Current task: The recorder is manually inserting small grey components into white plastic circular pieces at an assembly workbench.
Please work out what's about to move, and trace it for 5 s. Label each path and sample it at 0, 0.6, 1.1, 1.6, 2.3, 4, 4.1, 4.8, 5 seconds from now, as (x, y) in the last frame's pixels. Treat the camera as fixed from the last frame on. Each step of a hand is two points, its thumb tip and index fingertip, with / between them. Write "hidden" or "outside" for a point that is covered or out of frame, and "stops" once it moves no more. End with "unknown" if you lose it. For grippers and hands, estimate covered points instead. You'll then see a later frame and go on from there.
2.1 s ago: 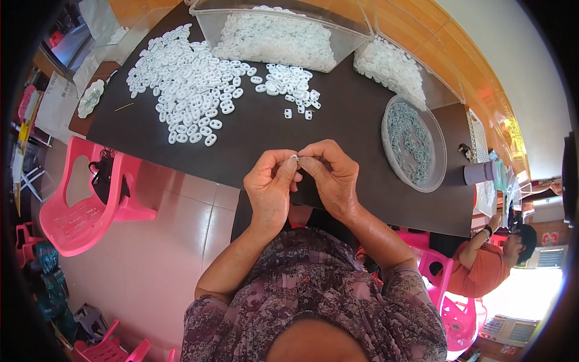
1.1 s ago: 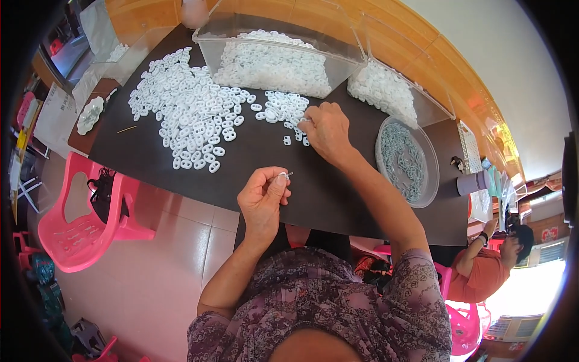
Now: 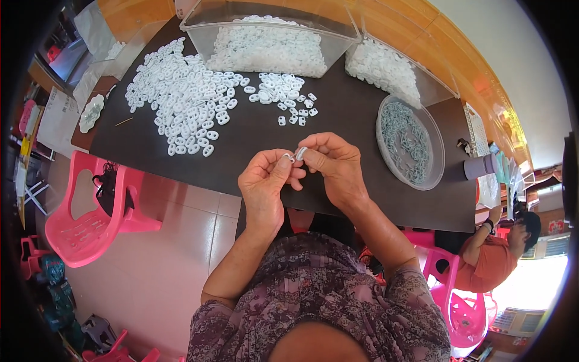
small white plastic two-hole insert: (288, 157) (293, 162) (293, 164) (293, 163) (295, 164) (298, 180) stops
white oval plastic shell: (300, 153) (308, 154) (302, 156) (297, 159) (294, 158) (299, 176) (299, 176) (300, 177) (302, 180)
left hand: (286, 156)/(291, 154) (292, 163)/(293, 154) (295, 166)/(296, 158) (293, 165)/(291, 152) (286, 163)/(286, 148) (291, 182)/(291, 167) (291, 182)/(291, 167) (293, 182)/(295, 169) (294, 185)/(295, 171)
right hand: (307, 152)/(305, 144) (316, 155)/(309, 145) (312, 155)/(304, 147) (306, 159)/(302, 155) (302, 171)/(300, 153) (300, 183)/(305, 165) (300, 183)/(305, 166) (301, 184)/(306, 169) (301, 187)/(309, 171)

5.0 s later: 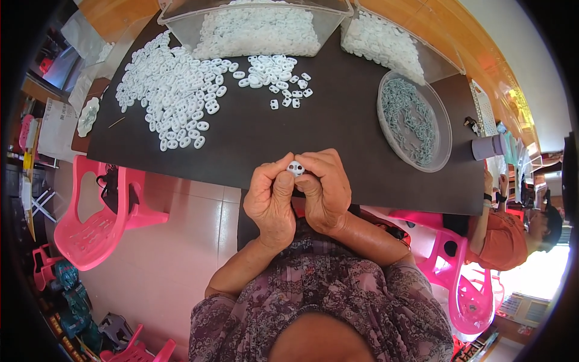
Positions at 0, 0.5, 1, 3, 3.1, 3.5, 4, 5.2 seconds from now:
small white plastic two-hole insert: (295, 171) (294, 167) (310, 139) hidden hidden hidden hidden hidden
white oval plastic shell: (296, 167) (294, 164) (310, 137) hidden hidden hidden hidden hidden
small white plastic two-hole insert: (274, 104) (274, 104) (274, 104) hidden (265, 124) (263, 123) (273, 132) (285, 144)
left hand: (287, 174)/(288, 158) (286, 169)/(287, 157) (271, 142)/(274, 133) unknown
right hand: (295, 175)/(303, 158) (295, 170)/(300, 156) (321, 137)/(321, 132) (305, 98)/(305, 95) (304, 97)/(305, 95) (302, 95)/(306, 96) (298, 130)/(295, 121) (301, 151)/(300, 140)

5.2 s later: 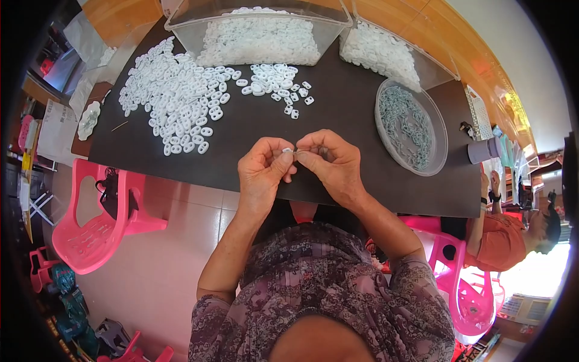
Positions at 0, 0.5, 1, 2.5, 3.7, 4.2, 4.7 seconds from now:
right hand: (302, 156)/(302, 146) (305, 157)/(305, 148) (303, 159)/(305, 150) (301, 151)/(301, 147) (310, 94)/(308, 91) (299, 85)/(297, 80) (301, 88)/(299, 84)

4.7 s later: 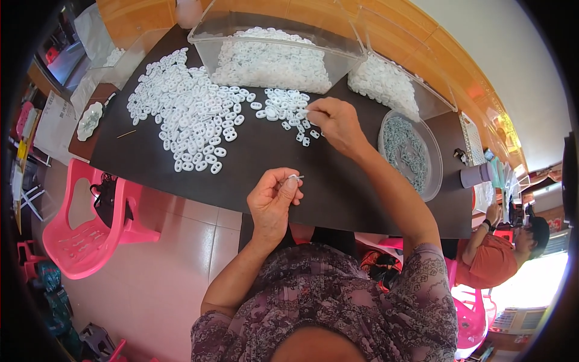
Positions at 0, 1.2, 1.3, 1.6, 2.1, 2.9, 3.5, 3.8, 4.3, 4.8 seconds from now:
small white plastic two-hole insert: (294, 177) (305, 184) (304, 184) (303, 186) (302, 186) (305, 187) (309, 189) (308, 190) stops
small grey metal spring: (301, 176) (311, 183) (311, 183) (309, 183) (308, 184) hidden hidden hidden hidden hidden
white oval plastic shell: (307, 111) (319, 176) (319, 176) (317, 179) (313, 180) (307, 182) (311, 183) (309, 185) (307, 187) (305, 189)
left hand: (294, 179)/(295, 174) (307, 186)/(307, 177) (307, 186)/(306, 178) (307, 188)/(306, 179) (305, 189)/(305, 180) (303, 185)/(303, 171) (302, 187)/(304, 174) (302, 189)/(302, 177) (301, 192)/(300, 178) (298, 193)/(299, 179)
right hand: (311, 115)/(309, 111) (325, 181)/(319, 169) (325, 181)/(319, 170) (322, 183)/(316, 171) (318, 184)/(314, 174) (315, 188)/(312, 178) (313, 196)/(313, 175) (311, 198)/(312, 178) stops

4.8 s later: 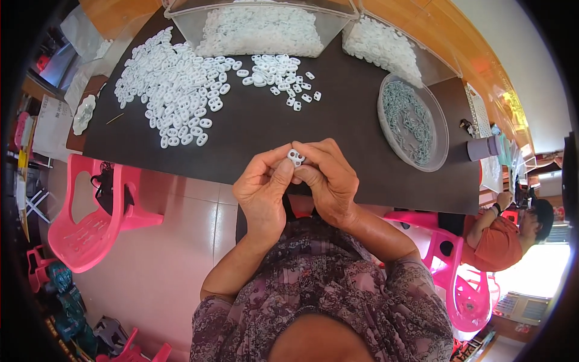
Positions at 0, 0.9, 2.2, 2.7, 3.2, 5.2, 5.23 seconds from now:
small white plastic two-hole insert: (296, 161) (291, 166) (290, 176) (291, 178) (287, 176) hidden hidden
white oval plastic shell: (296, 157) (292, 161) (290, 169) (292, 173) (286, 169) hidden hidden
left hand: (288, 161)/(289, 146) (284, 166)/(284, 155) (279, 176)/(282, 160) (283, 180)/(285, 165) (272, 175)/(278, 163) (279, 98)/(272, 96) (278, 97)/(271, 95)
right hand: (300, 168)/(300, 147) (293, 169)/(296, 149) (286, 180)/(295, 157) (289, 179)/(295, 163) (283, 180)/(289, 158) (393, 11)/(396, 8) (392, 12)/(395, 10)

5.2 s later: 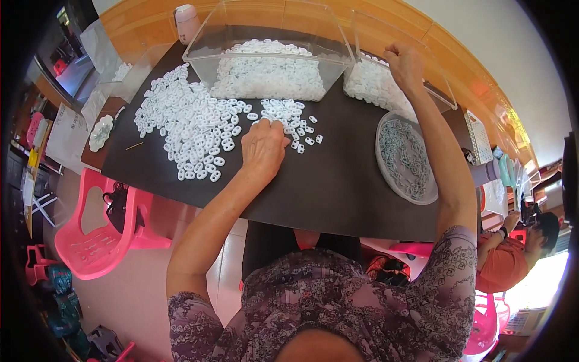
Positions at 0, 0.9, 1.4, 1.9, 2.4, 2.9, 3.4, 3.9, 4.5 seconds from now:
small white plastic two-hole insert: hidden (283, 166) (268, 168) (269, 172) (266, 172) (267, 173) stops
left hand: (284, 139)/(277, 137) (281, 166)/(282, 163) (269, 171)/(271, 168) (269, 174)/(271, 170) stops
right hand: (387, 51)/(390, 48) (291, 164)/(291, 163) (272, 120)/(268, 116) (261, 126)/(261, 127) (296, 126)/(294, 123) (327, 137)/(325, 133) (318, 128)/(314, 124) (313, 125)/(300, 122) (321, 128)/(305, 119)

